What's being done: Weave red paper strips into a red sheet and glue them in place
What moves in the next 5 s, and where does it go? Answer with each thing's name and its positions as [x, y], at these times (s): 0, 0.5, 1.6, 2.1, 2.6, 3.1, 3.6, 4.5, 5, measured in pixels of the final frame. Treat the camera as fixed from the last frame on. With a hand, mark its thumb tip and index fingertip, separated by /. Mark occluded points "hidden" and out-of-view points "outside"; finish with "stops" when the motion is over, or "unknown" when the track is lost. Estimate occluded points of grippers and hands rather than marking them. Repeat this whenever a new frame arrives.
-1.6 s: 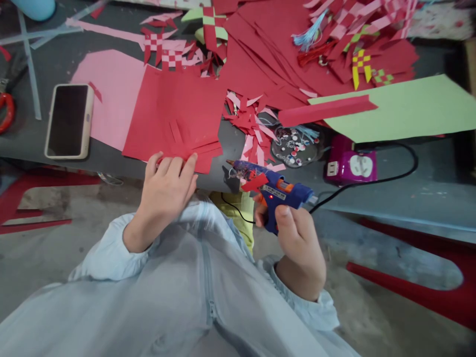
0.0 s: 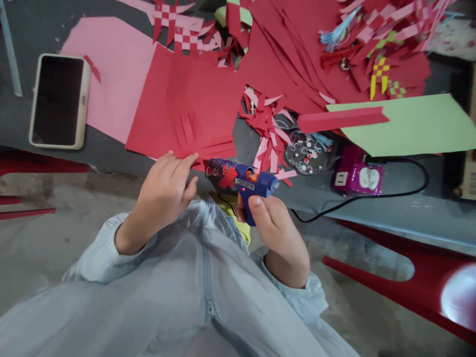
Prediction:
blue hot glue gun: [246, 180] [244, 181] [246, 178] [246, 178] [246, 179] [247, 178] [305, 168] stops
left hand: [195, 180]/[199, 157] [194, 180]/[199, 158] [196, 179]/[198, 158] [196, 179]/[197, 158] [196, 180]/[197, 159] [197, 181]/[200, 160] [195, 180]/[203, 146] [197, 178]/[208, 162] [199, 177]/[208, 161]
right hand: [248, 197]/[242, 219] [247, 196]/[241, 219] [249, 194]/[242, 218] [248, 194]/[242, 218] [248, 194]/[242, 217] [252, 194]/[243, 216] [309, 184]/[270, 190] stops

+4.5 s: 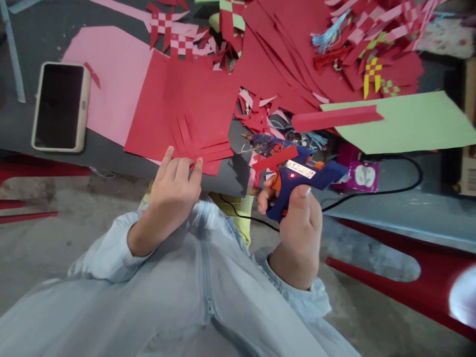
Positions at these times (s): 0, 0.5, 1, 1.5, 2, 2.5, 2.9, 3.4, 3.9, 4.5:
blue hot glue gun: [297, 170] [297, 169] [296, 169] [297, 171] [299, 173] [293, 172] [292, 171] [260, 168] [235, 162] [236, 161]
left hand: [195, 178]/[205, 163] [196, 177]/[205, 162] [197, 176]/[201, 162] [200, 181]/[214, 163] [188, 170]/[195, 158] [195, 168]/[202, 153] [197, 167]/[200, 149] [194, 165]/[194, 143] stops
right hand: [302, 185]/[267, 190] [301, 185]/[266, 189] [302, 185]/[264, 195] [301, 185]/[263, 203] [304, 189]/[264, 201] [296, 188]/[257, 204] [292, 186]/[259, 203] [263, 182]/[240, 193] [238, 175]/[226, 193] [239, 174]/[232, 198]

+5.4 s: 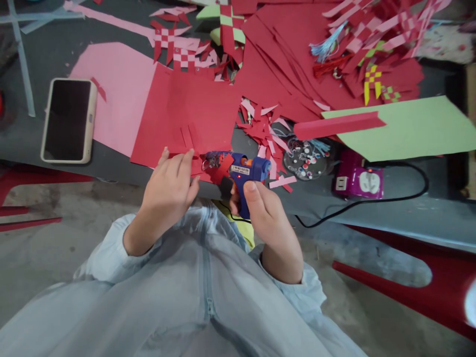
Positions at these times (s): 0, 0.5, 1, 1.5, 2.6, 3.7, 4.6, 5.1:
blue hot glue gun: [240, 169] [241, 169] [303, 162] [298, 164] [295, 164] [295, 165] [295, 170] [288, 168]
left hand: [198, 178]/[194, 152] [198, 179]/[195, 152] [193, 175]/[199, 157] [199, 175]/[201, 158] [201, 175]/[204, 157] [206, 179]/[200, 152] [175, 150]/[173, 120] [187, 147]/[185, 116]
right hand: [243, 183]/[232, 200] [247, 183]/[233, 199] [308, 176]/[270, 185] [302, 176]/[263, 185] [301, 177]/[261, 187] [298, 180]/[263, 190] [298, 186]/[260, 194] [291, 183]/[258, 197]

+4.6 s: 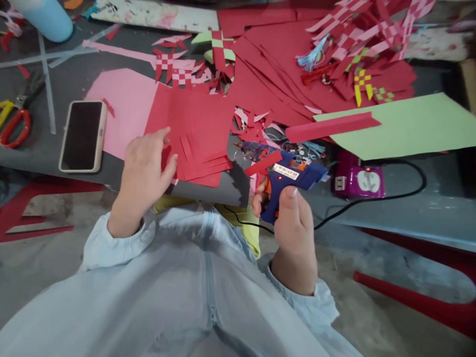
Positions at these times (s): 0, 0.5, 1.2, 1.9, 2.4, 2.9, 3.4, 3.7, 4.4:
blue hot glue gun: [285, 172] [278, 169] [276, 169] [272, 170] [243, 171] [225, 170] stops
left hand: [175, 157]/[173, 131] [186, 154]/[184, 127] [187, 153]/[192, 127] [185, 152]/[198, 133] [187, 192]/[202, 183] [188, 196]/[198, 191] stops
right hand: [287, 186]/[255, 195] [280, 183]/[253, 198] [279, 181]/[252, 192] [275, 183]/[249, 193] [248, 182]/[230, 199] [228, 180]/[220, 201] [227, 184]/[224, 209] stops

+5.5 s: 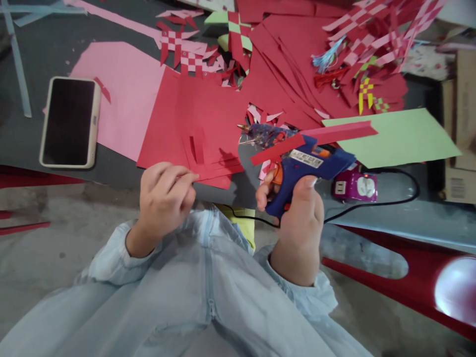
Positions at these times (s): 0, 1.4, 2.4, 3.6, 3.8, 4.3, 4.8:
blue hot glue gun: [302, 161] [295, 167] [295, 168] [294, 171] stops
left hand: [188, 183]/[199, 174] [202, 181]/[201, 162] [203, 183]/[201, 162] [195, 172]/[201, 165] stops
right hand: [306, 174]/[264, 186] [303, 181]/[261, 189] [307, 182]/[262, 190] [304, 183]/[261, 191] [305, 184]/[262, 191] stops

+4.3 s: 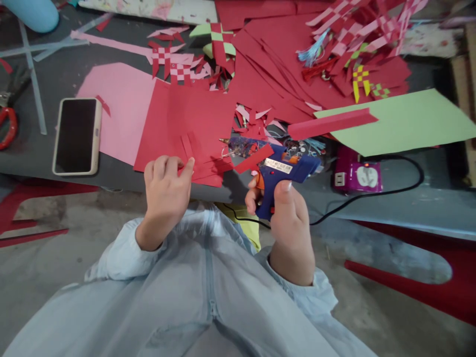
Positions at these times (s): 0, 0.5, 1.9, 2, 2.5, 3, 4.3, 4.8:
blue hot glue gun: [277, 167] [277, 168] [278, 171] [278, 170] [280, 172] [281, 173] [304, 186] [304, 192]
left hand: [189, 174]/[196, 162] [188, 173]/[195, 164] [189, 171]/[190, 150] [189, 171]/[190, 150] [188, 171]/[189, 150] [194, 180]/[197, 162] [200, 187]/[204, 169] [198, 184]/[202, 167]
right hand: [285, 177]/[250, 189] [287, 179]/[250, 188] [284, 184]/[251, 195] [283, 184]/[251, 196] [284, 185]/[252, 195] [287, 187]/[255, 197] [309, 200]/[277, 222] [302, 210]/[287, 226]

